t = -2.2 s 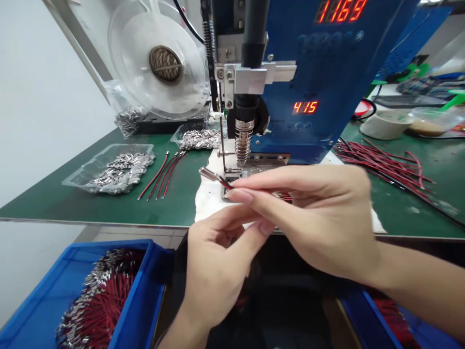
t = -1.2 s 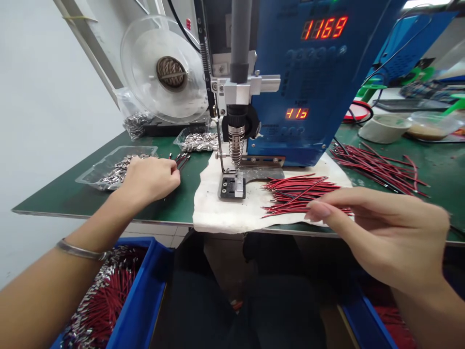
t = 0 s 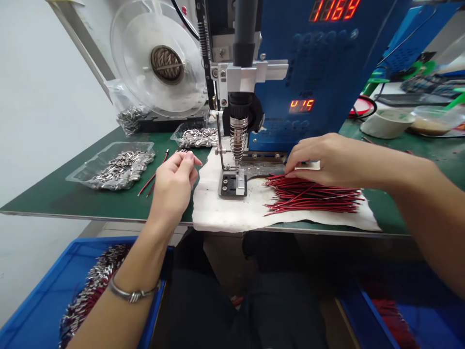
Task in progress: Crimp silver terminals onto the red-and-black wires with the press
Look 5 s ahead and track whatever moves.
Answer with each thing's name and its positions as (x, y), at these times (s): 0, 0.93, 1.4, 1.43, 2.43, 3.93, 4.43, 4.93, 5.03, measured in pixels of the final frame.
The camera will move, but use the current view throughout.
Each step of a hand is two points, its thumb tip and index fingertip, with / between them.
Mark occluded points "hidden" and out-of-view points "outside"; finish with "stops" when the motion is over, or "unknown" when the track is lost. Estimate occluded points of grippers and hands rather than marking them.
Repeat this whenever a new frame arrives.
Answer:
red-and-black wire: hidden (271, 173) (278, 178) (278, 178) (271, 175) (261, 174) stops
small silver terminal: hidden hidden hidden hidden (225, 151) (229, 164) (233, 169) stops
right hand: (293, 171)/(287, 177) (276, 173)/(272, 178) (281, 180)/(284, 180) (281, 179)/(284, 180) (273, 176)/(276, 177) (247, 174)/(251, 180) (246, 171)/(253, 179) stops

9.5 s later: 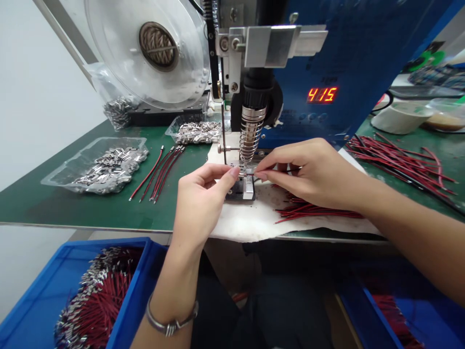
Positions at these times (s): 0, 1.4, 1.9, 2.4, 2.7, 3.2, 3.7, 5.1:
red-and-black wire: (280, 173) (177, 152) hidden hidden hidden hidden hidden hidden
red-and-black wire: hidden hidden hidden hidden hidden (296, 172) (282, 172) (275, 171)
small silver terminal: hidden hidden hidden hidden hidden hidden (165, 133) (242, 168)
left hand: (243, 168)/(238, 175) (195, 118)/(195, 118) (166, 123)/(158, 125) unknown
right hand: (259, 174)/(256, 181) (411, 153)/(395, 156) (402, 147)/(390, 147) (311, 174)/(294, 177) (297, 177)/(292, 182) (299, 169)/(283, 176) (272, 173)/(276, 179) (257, 172)/(261, 180)

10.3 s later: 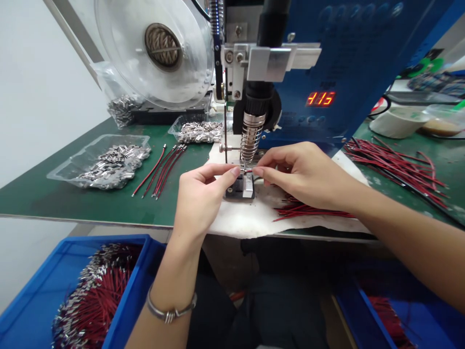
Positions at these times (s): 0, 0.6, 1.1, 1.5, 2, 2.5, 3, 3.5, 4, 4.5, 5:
left hand: (242, 169)/(237, 170) (246, 166)/(241, 172) (245, 168)/(239, 174) (245, 168)/(239, 175) (245, 170)/(239, 175) (228, 156)/(231, 177) (226, 159)/(225, 186) stops
right hand: (254, 172)/(256, 181) (258, 174)/(256, 181) (261, 175)/(255, 181) stops

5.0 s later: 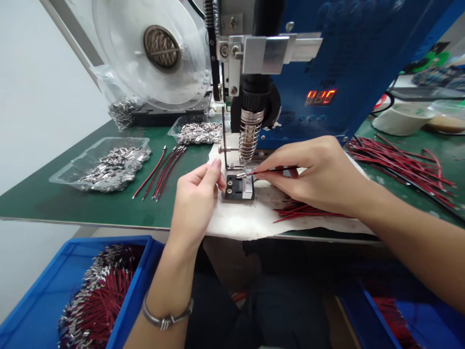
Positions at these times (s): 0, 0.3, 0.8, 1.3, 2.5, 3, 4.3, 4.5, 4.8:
red-and-black wire: (280, 170) (282, 178) (263, 246) (251, 262) hidden (244, 268) (322, 226) (294, 186) (283, 177)
small silver terminal: (240, 175) (239, 186) (228, 196) (241, 178) hidden (269, 187) (282, 154) (251, 182) (244, 175)
left hand: (225, 160)/(222, 188) (192, 169)/(205, 194) (277, 240)/(277, 286) (252, 238)/(255, 254) unknown
right hand: (261, 175)/(252, 183) (264, 182)/(254, 189) (241, 228)/(242, 232) (259, 229)/(261, 221) (335, 200)/(333, 205) (273, 243)/(251, 240) (294, 194)/(299, 208) (277, 189)/(296, 199) (265, 175)/(281, 185)

